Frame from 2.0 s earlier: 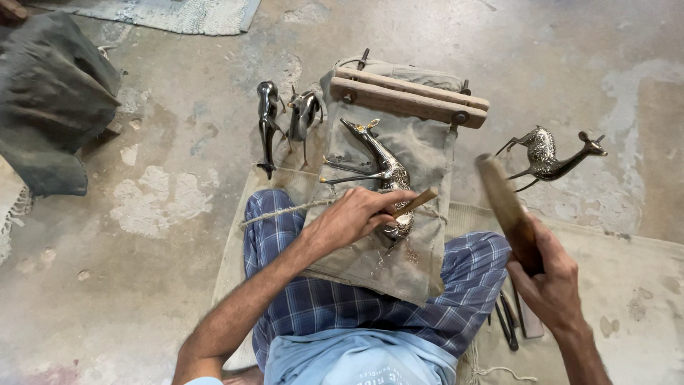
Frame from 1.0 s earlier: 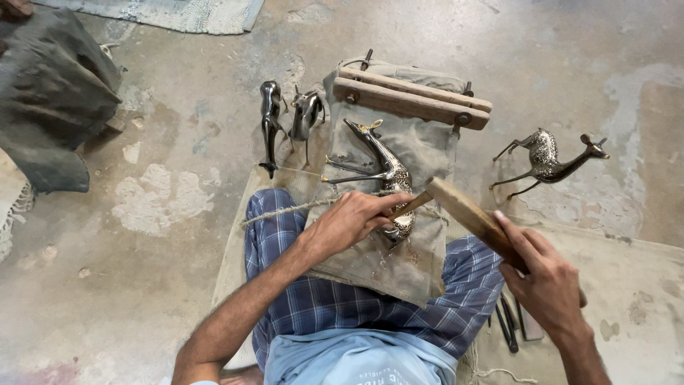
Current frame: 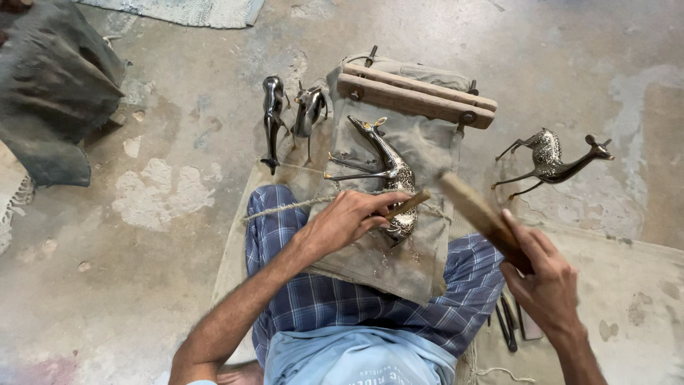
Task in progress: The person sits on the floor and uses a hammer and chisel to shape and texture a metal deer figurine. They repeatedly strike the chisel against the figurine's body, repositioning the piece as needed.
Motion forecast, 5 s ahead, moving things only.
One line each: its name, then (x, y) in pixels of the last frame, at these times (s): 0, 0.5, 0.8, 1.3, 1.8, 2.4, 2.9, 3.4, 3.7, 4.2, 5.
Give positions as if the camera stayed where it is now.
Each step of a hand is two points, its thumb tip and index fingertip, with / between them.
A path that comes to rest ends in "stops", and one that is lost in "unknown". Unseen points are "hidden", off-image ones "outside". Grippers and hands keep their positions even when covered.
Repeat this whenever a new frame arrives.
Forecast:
wooden mallet stick: (497, 230) (498, 226) (490, 226) (481, 228) (480, 230) (484, 233) (474, 237) (472, 242) (475, 245) (464, 255) (471, 222)
small chisel: (407, 205) (402, 204) (401, 204) (398, 205) (395, 206) (393, 208) (393, 211) (394, 216) (394, 221) (392, 221) (293, 174)
left hand: (388, 225)/(411, 193) (387, 226)/(406, 192) (385, 226)/(404, 190) (383, 227)/(402, 191) (379, 229)/(398, 193) (375, 231)/(394, 195) (374, 234)/(394, 200) (371, 235)/(397, 204) (370, 238)/(397, 209) (366, 238)/(394, 209) (306, 194)/(305, 177)
right hand: (501, 264)/(509, 214) (498, 258)/(505, 211) (493, 260)/(503, 209) (490, 263)/(494, 212) (491, 264)/(493, 214) (484, 263)/(493, 211) (481, 270)/(487, 221) (481, 274)/(487, 226) (473, 281)/(483, 232) (470, 281)/(486, 236) (451, 261)/(472, 231)

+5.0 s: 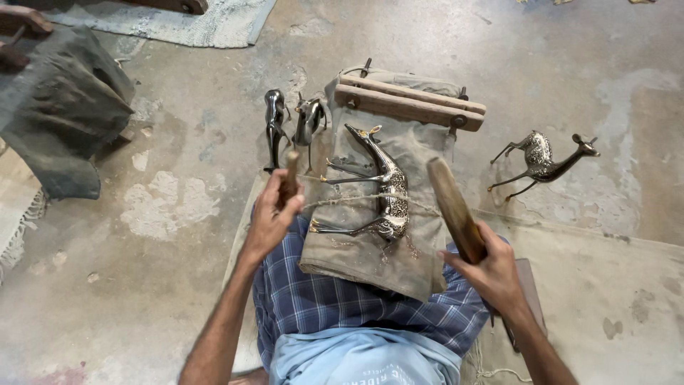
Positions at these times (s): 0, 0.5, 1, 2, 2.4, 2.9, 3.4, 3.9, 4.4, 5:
wooden mallet stick: (458, 219) (419, 196) (431, 186) (399, 250) (392, 240) (400, 239) (475, 264) (525, 234) (507, 171) (510, 146)
small chisel: (290, 180) (308, 211) (352, 244) (337, 222) (325, 205) (293, 237) (318, 202) (387, 148) (412, 153) (415, 155)
textured metal deer figurine: (392, 185) (395, 192) (390, 170) (383, 178) stops
rope loop: (333, 200) (333, 200) (333, 200) (298, 227) (296, 225) (309, 242) (352, 229) stops
left hand: (302, 197)/(301, 182) (324, 213)/(317, 228) (368, 249)/(366, 256) (341, 236)/(347, 212) (337, 218)/(336, 194) (325, 247)/(322, 241) (335, 213)/(331, 197) (399, 166)/(389, 136) (414, 178)/(411, 138) (417, 180)/(417, 146)
right hand: (442, 257)/(460, 228) (400, 241)/(423, 196) (428, 222)/(442, 169) (395, 288)/(405, 252) (389, 259)/(402, 236) (396, 269)/(409, 242) (439, 283)/(449, 256) (444, 247)/(464, 237) (493, 215)/(506, 182) (524, 181)/(524, 136)

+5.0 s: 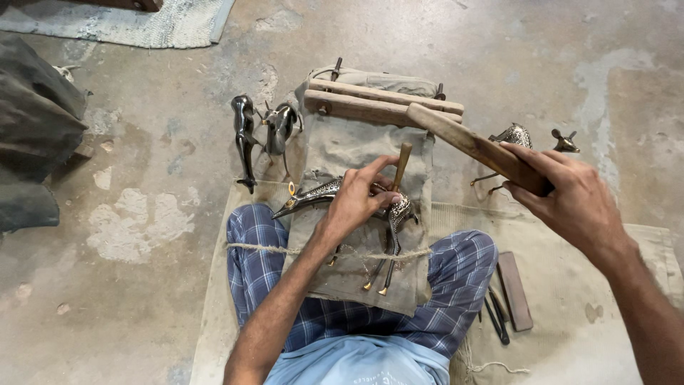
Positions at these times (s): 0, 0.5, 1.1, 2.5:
wooden mallet stick: (498, 158) (509, 146) (511, 147) (521, 166)
right hand: (512, 195)/(512, 148) (528, 186)/(516, 138) (530, 186)/(519, 136) (534, 193)/(522, 147)

